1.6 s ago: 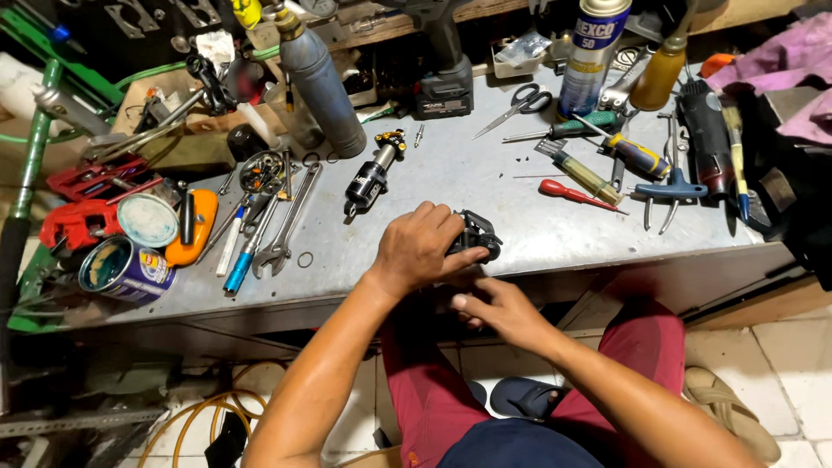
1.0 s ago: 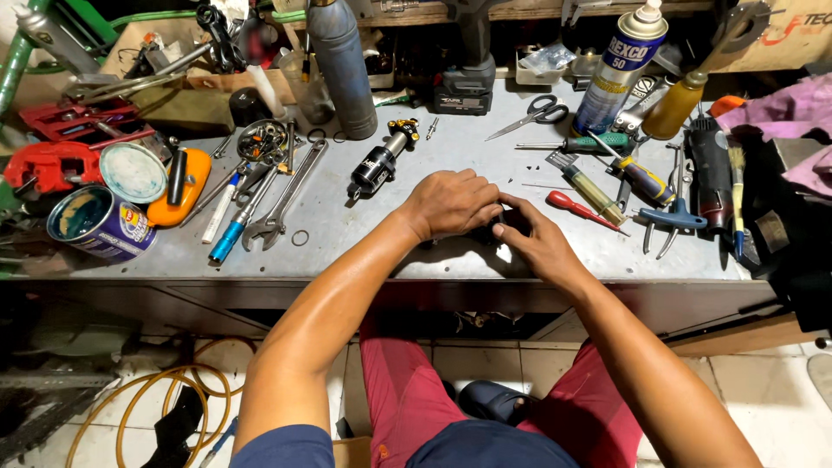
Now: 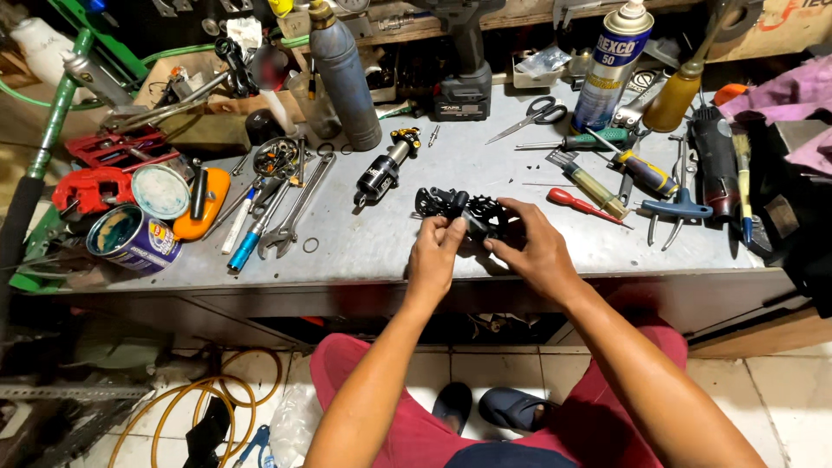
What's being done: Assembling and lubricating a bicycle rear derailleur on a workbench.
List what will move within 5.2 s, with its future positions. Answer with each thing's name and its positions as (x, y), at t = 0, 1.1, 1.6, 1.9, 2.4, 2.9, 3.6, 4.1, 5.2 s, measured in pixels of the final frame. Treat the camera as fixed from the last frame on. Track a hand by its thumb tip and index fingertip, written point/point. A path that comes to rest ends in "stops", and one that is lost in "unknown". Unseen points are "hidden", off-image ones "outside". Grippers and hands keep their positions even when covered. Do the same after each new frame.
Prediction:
left hand: (462, 220)/(451, 225) (495, 230)/(463, 187) (496, 232)/(464, 187) (496, 232)/(466, 186) (494, 231)/(468, 189) (491, 229)/(468, 191) (474, 220)/(460, 196) (466, 214)/(461, 196) (484, 215)/(480, 217)
right hand: (487, 243)/(502, 198) (493, 225)/(502, 211) (542, 187)/(544, 181) (513, 187)/(517, 179) (514, 189)/(519, 183) (555, 174)/(564, 165) (526, 195)/(530, 188) (515, 188)/(523, 181) (604, 195)/(613, 180)

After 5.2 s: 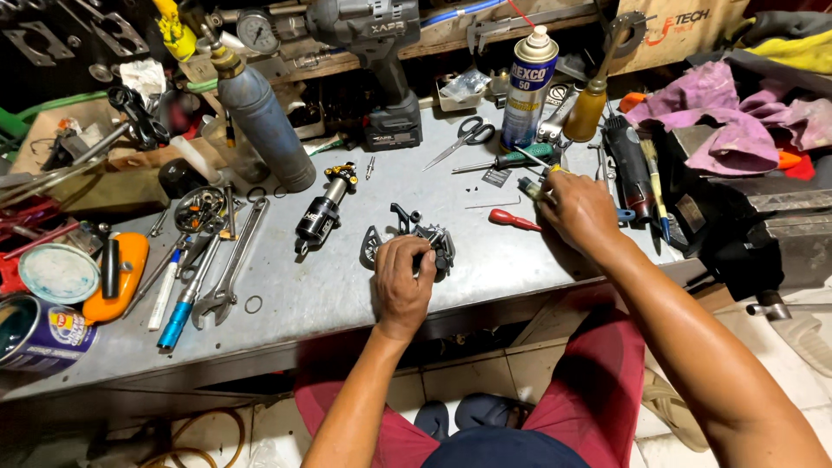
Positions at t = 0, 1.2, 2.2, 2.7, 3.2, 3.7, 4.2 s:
thin silver hex key: (494, 204) (486, 238) (465, 235) (463, 235) (471, 230) (474, 232) (461, 242)
left hand: (431, 250)/(428, 252) (425, 247)/(425, 247) (434, 248)/(434, 249) (433, 248)/(433, 249) (435, 249)/(436, 250) (444, 252)/(433, 242) (446, 265)/(440, 232)
right hand: (541, 205)/(546, 190) (503, 235)/(496, 216) (483, 223)/(479, 221) (481, 224)/(480, 224) (482, 223)/(478, 224) (492, 225)/(487, 226) (476, 238)/(476, 236)

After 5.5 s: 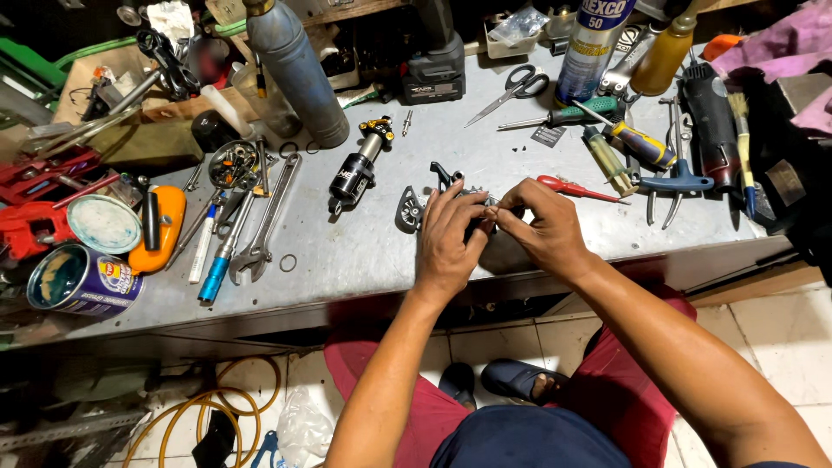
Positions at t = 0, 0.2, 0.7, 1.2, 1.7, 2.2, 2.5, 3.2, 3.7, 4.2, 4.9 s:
thin silver hex key: (495, 211) (493, 206) (499, 209) (494, 202) (492, 209) (495, 205) (498, 210) hidden hidden hidden (539, 186)
right hand: (491, 210)/(504, 212) (489, 210)/(503, 210) (499, 220)/(488, 190) (492, 209)/(494, 209) (492, 216)/(493, 212) (503, 203)/(492, 177) (497, 216)/(503, 216) (508, 196)/(488, 204) (514, 202)/(494, 218) (492, 228)/(488, 223) (538, 179)/(530, 170)

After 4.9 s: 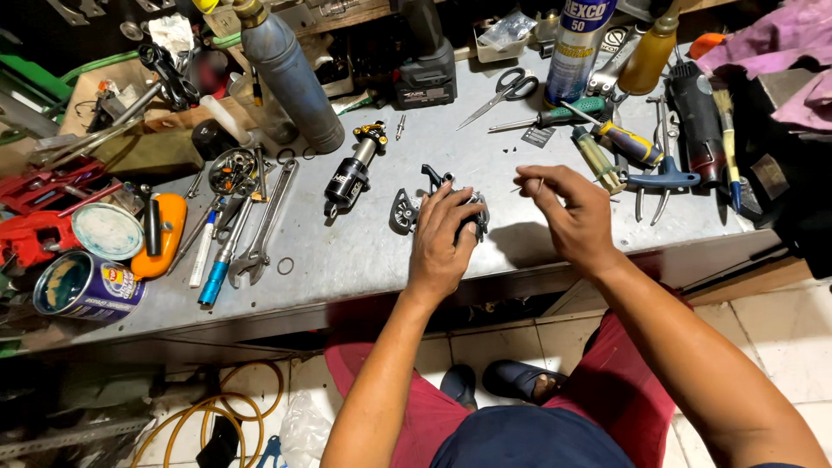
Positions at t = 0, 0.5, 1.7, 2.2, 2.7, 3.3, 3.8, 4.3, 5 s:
black bicycle rear derailleur: (452, 212) (451, 211) (437, 214) (437, 214) (446, 212) (444, 212) (439, 210) (437, 213) (433, 215)
thin silver hex key: (525, 186) hidden (494, 247) (494, 266) (518, 211) (490, 208) (470, 213) (460, 214) (463, 206)
left hand: (474, 224)/(481, 206) (470, 223)/(472, 208) (495, 248)/(493, 243) (473, 260)/(474, 260) (456, 236)/(458, 231) (456, 234)/(460, 233) (455, 239)/(458, 221) (455, 246)/(456, 223) (462, 223)/(457, 215)
right hand: (524, 179)/(516, 171) (530, 150)/(533, 141) (502, 241)/(503, 245) (505, 253)/(493, 265) (504, 219)/(497, 207) (496, 210)/(489, 198) (475, 215)/(472, 206) (466, 219)/(458, 213) (460, 215)/(462, 212)

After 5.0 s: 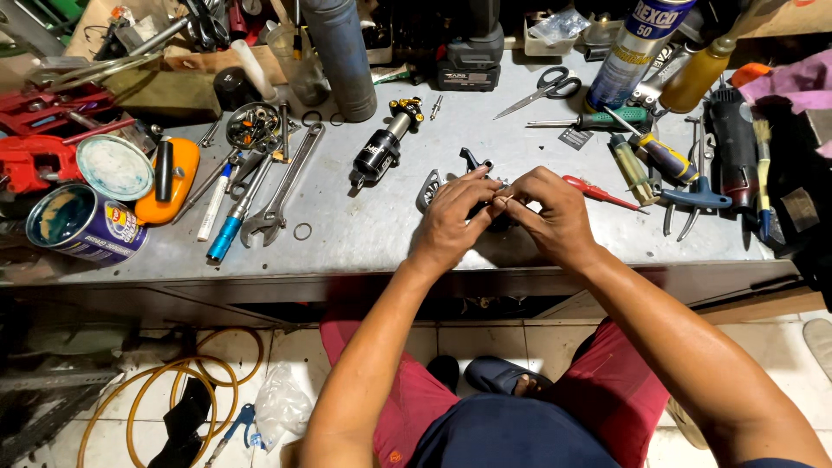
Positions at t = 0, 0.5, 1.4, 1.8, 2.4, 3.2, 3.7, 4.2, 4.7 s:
thin silver hex key: (504, 191) (510, 191) hidden hidden hidden hidden hidden (522, 187) (582, 221)
left hand: (500, 208)/(497, 200) (500, 204)/(503, 197) (497, 205)/(502, 197) (494, 207)/(497, 202) (493, 209)/(501, 190) (495, 208)/(498, 202) (497, 214)/(503, 192) (492, 214)/(510, 188) (497, 330)/(502, 326)
right hand: (499, 200)/(502, 196) (519, 188)/(506, 175) (510, 202)/(494, 201) (500, 183)/(484, 193) (508, 186)/(489, 196) (518, 197)/(514, 198) (506, 203)/(495, 193) (532, 186)/(521, 175) (615, 189)/(597, 186)

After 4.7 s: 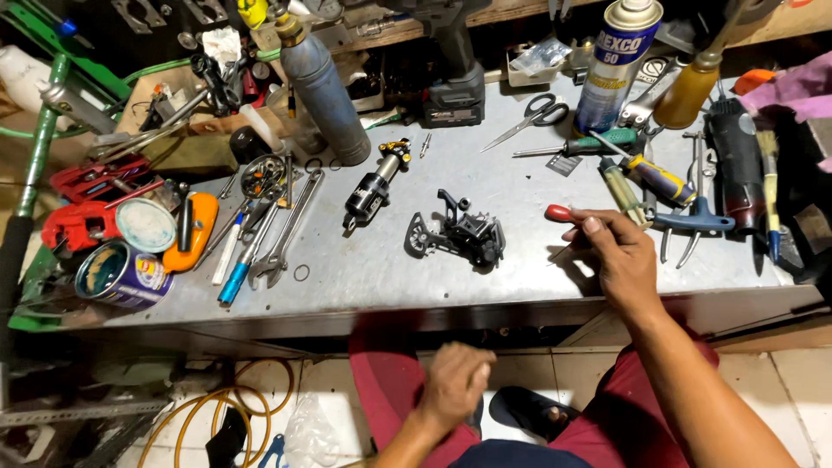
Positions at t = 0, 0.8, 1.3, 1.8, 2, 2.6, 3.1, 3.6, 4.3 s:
thin silver hex key: (559, 252) (548, 268) (544, 264) (544, 265) (547, 262) (559, 271) hidden hidden (478, 171)
red-handled screwdriver: (569, 216) (569, 216) (569, 216) (569, 216) (569, 216) (554, 227) (579, 209) (600, 193) (600, 193)
right hand: (587, 219)/(572, 216) (569, 222)/(555, 221) (568, 221)/(556, 222) (566, 222)/(550, 221) (569, 219)/(554, 218) (568, 216)/(554, 208) (574, 200)/(582, 184) (523, 180)/(530, 172) (480, 173)/(483, 163)

